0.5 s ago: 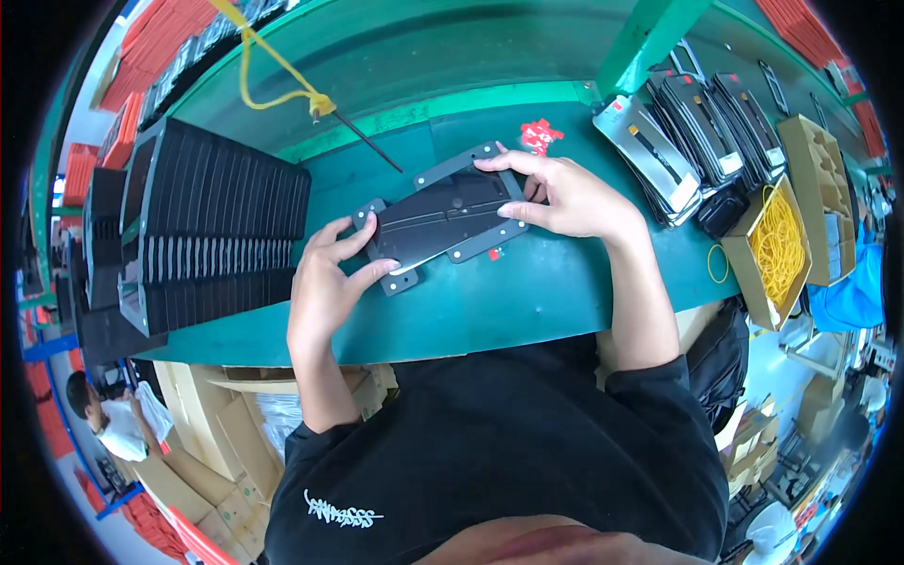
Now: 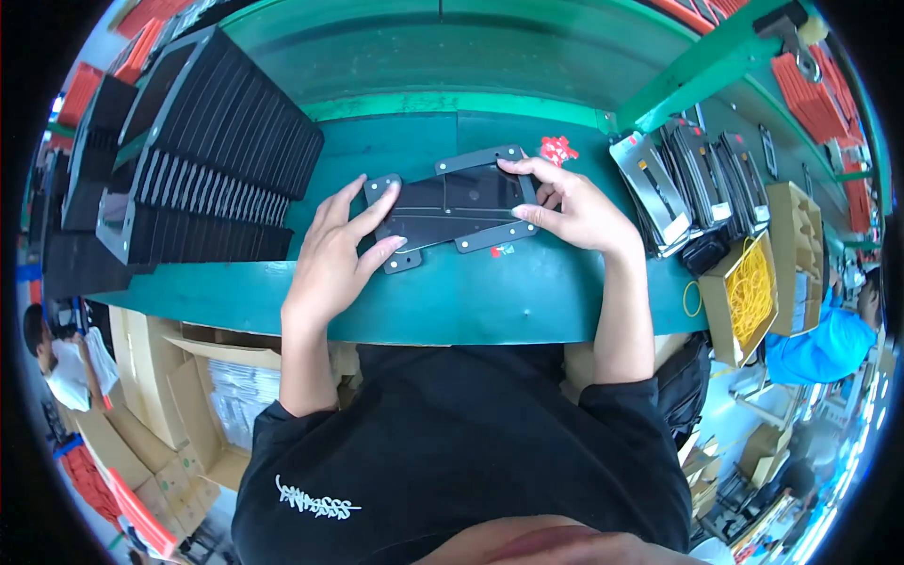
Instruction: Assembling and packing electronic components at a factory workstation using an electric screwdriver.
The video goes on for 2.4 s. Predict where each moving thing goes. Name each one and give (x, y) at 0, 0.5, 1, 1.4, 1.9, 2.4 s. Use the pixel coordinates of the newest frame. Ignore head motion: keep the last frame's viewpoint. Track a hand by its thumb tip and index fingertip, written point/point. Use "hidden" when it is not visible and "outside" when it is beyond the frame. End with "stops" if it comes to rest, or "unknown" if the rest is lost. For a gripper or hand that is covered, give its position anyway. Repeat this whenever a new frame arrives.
thin black pick tool on yellow elastic cord: (441, 7) (441, 7) (462, 95) (447, 180) (433, 272) hidden
left hand: (395, 241)/(392, 187) (409, 286)/(406, 193) (410, 271)/(406, 191) (409, 268)/(410, 193) (400, 266)/(408, 188) (398, 262)/(404, 182)
right hand: (520, 218)/(504, 169) (519, 212)/(505, 165) (465, 83)/(452, 73) (404, 340)/(440, 338) (468, 309)/(477, 311) (428, 284)/(437, 298)

